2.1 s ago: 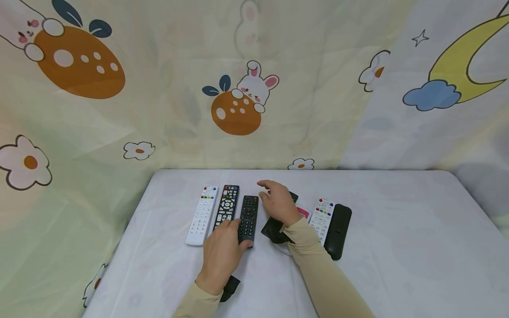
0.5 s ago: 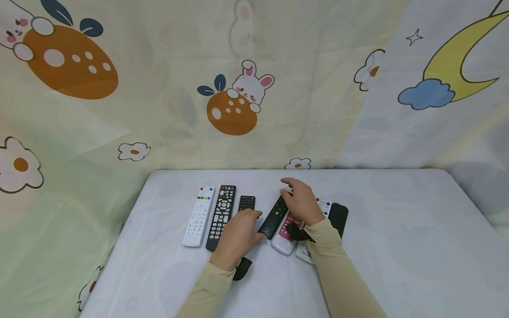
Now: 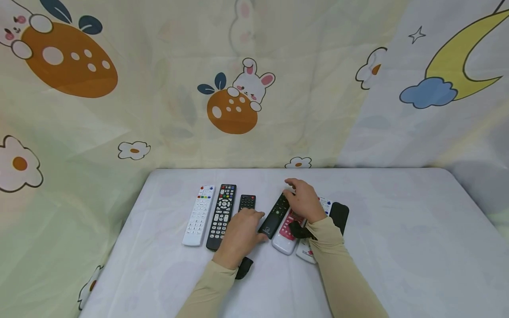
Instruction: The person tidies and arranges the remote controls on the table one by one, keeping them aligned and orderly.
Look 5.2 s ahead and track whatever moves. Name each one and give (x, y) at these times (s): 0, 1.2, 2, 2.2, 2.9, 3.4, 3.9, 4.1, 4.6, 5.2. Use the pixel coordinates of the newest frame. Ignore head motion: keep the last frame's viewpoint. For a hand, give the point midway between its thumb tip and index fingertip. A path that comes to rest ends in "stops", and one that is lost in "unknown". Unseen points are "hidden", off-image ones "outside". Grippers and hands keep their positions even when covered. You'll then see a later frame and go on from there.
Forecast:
slim black remote with green button: (275, 216) (276, 214) (274, 211) (274, 210) (271, 212) (269, 214) (267, 215) (267, 216) stops
left hand: (267, 228) (268, 232) (266, 229) (266, 229) (265, 235) (265, 239) stops
right hand: (287, 186) (288, 191) (291, 187) (289, 186) (283, 186) (278, 188) (275, 191) (273, 192) (270, 195) (269, 197)

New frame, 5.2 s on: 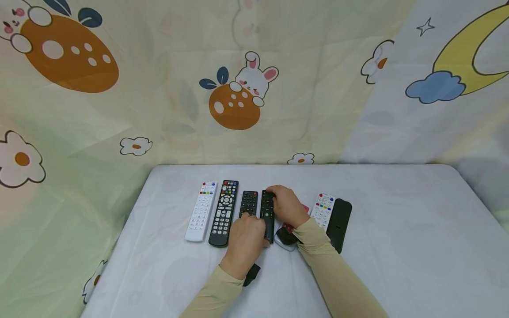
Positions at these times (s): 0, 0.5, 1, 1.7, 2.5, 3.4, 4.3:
left hand: (267, 238) (266, 238) (266, 237) (268, 237) (277, 238) (285, 238) (283, 240)
right hand: (272, 194) (272, 195) (272, 195) (275, 190) (288, 190) (303, 194) (298, 202)

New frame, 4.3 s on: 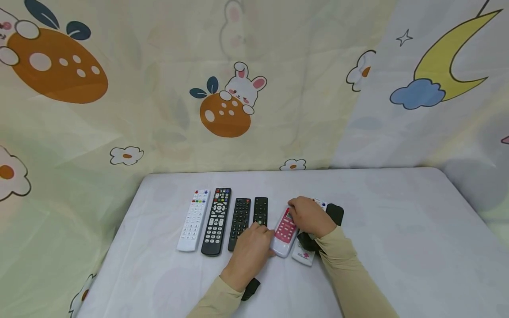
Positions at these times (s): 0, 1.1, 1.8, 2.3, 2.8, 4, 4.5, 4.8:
left hand: (276, 245) (275, 237) (276, 241) (277, 242) (278, 244) (278, 242) (283, 244) (289, 248)
right hand: (291, 207) (291, 200) (289, 199) (286, 199) (284, 201) (284, 200) (291, 195) (298, 194)

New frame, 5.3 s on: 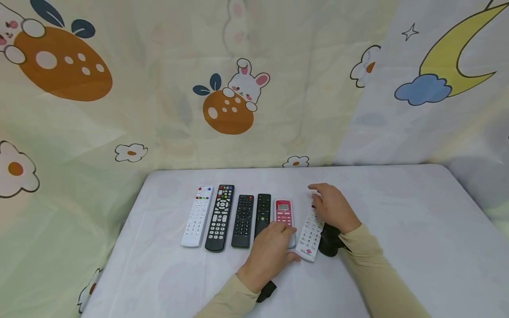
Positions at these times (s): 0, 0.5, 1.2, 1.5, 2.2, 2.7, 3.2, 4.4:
white remote with red logo: (312, 228) (313, 226) (313, 227) (313, 226) (312, 223) (312, 221) (310, 219) (307, 218)
right hand: (313, 192) (325, 193) (326, 197) (327, 195) (323, 189) (319, 187) (315, 185) (309, 186)

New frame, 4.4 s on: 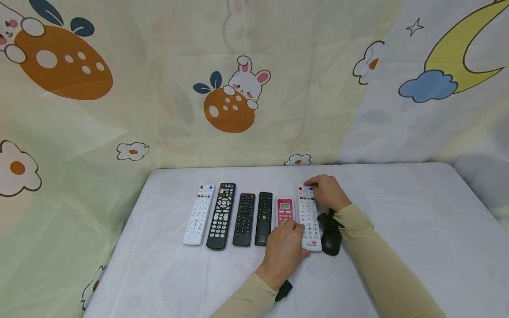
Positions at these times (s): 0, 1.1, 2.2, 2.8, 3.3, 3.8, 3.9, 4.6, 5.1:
left hand: (308, 242) (312, 243) (327, 246) (336, 249) (337, 249) (335, 247) (335, 247) (339, 246) (339, 244)
right hand: (311, 185) (318, 183) (340, 189) (344, 192) (344, 196) (342, 199) (343, 199) (342, 199) (343, 194)

